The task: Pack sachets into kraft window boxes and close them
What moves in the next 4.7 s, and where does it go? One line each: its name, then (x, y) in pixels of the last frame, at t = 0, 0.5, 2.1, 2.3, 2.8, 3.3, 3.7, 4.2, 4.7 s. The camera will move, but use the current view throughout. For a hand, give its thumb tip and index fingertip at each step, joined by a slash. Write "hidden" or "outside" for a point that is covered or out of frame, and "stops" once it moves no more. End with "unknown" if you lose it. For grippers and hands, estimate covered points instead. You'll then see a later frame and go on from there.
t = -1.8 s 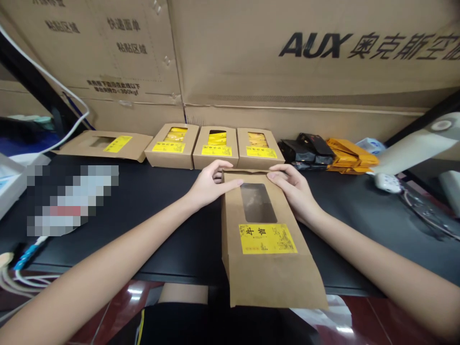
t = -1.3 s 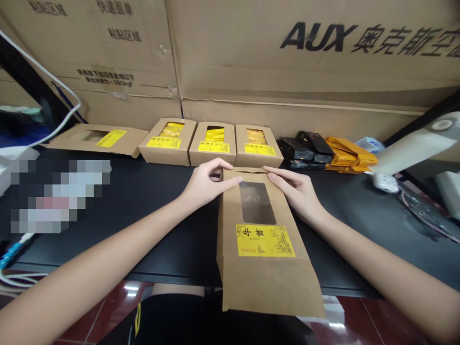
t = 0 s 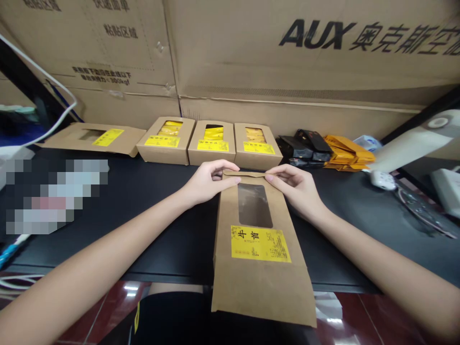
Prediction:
left hand: (241, 180)/(238, 173) (240, 179)/(237, 174) (242, 178)/(237, 176) (242, 178)/(237, 176) (246, 185)/(228, 178) (245, 183)/(226, 179) (244, 183)/(221, 177) (242, 182)/(223, 178) (240, 180)/(236, 177)
right hand: (267, 178)/(267, 176) (269, 176)/(272, 175) (271, 173)/(276, 177) (271, 174)/(275, 178) (271, 174)/(275, 177) (268, 179)/(270, 174) (268, 177)/(274, 173) (268, 177)/(273, 174) (266, 176)/(261, 167)

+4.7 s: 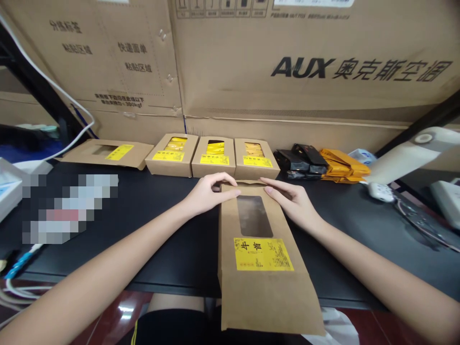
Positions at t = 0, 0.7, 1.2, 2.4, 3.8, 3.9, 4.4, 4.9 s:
kraft window box with yellow label: (263, 251) (262, 251) (258, 253) hidden (251, 233) (253, 232) (271, 239) (264, 200)
left hand: (240, 192)/(236, 189) (240, 192)/(239, 187) (241, 193)/(239, 185) (240, 190)/(237, 187) (228, 177)/(232, 181) (227, 177)/(232, 181) (236, 186)/(241, 185) (227, 165)/(228, 158)
right hand: (265, 189)/(259, 180) (266, 190)/(261, 183) (267, 190)/(264, 190) (263, 191)/(260, 193) (263, 199)/(253, 183) (263, 202)/(251, 182) (273, 209)/(253, 179) (292, 171)/(271, 180)

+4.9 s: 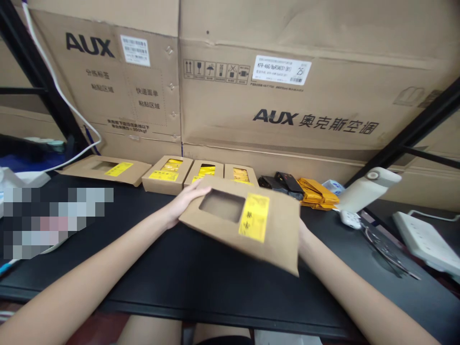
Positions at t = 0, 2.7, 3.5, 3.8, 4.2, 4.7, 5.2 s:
kraft window box with yellow label: (243, 219) hidden (220, 177) (225, 181) (227, 185) (233, 201) (232, 202)
black sachet: (272, 182) (272, 182) (273, 188) (280, 190) (303, 181) (274, 195) (279, 192)
right hand: (266, 195)/(250, 202) (267, 200)/(269, 186) (273, 195)/(272, 189) (281, 193)/(279, 187) (314, 185)/(322, 184) (282, 185)/(285, 183) (285, 184)/(291, 183)

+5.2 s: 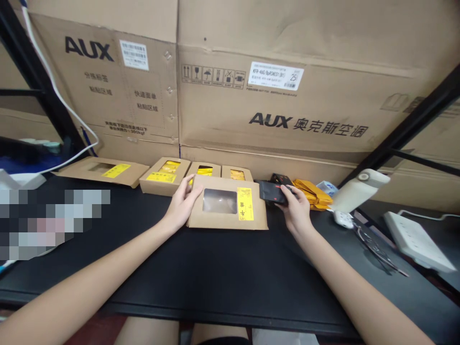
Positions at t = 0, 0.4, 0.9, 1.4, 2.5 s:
kraft window box with yellow label: (229, 203) (228, 196) (232, 202) (230, 199) (242, 216)
right hand: (280, 185)/(286, 185) (282, 186)/(291, 185) (277, 192)/(274, 183) (268, 204)/(263, 184) unknown

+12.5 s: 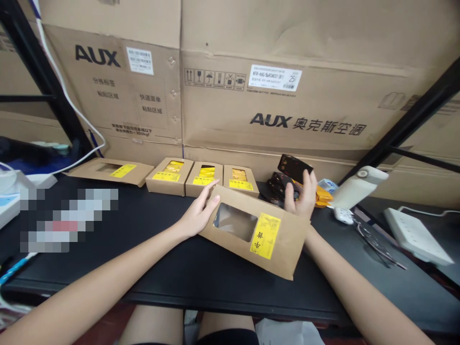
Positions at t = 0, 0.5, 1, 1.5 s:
kraft window box with yellow label: (253, 230) (242, 208) (234, 192) (238, 197)
black sachet: (295, 169) (288, 178) (284, 184) hidden
left hand: (218, 196)/(219, 180) (206, 185)/(206, 174) (195, 178)/(195, 172) (199, 180)/(199, 175)
right hand: (288, 185)/(302, 167) (288, 183)/(311, 169) (291, 180)/(294, 180) (266, 200)/(264, 190)

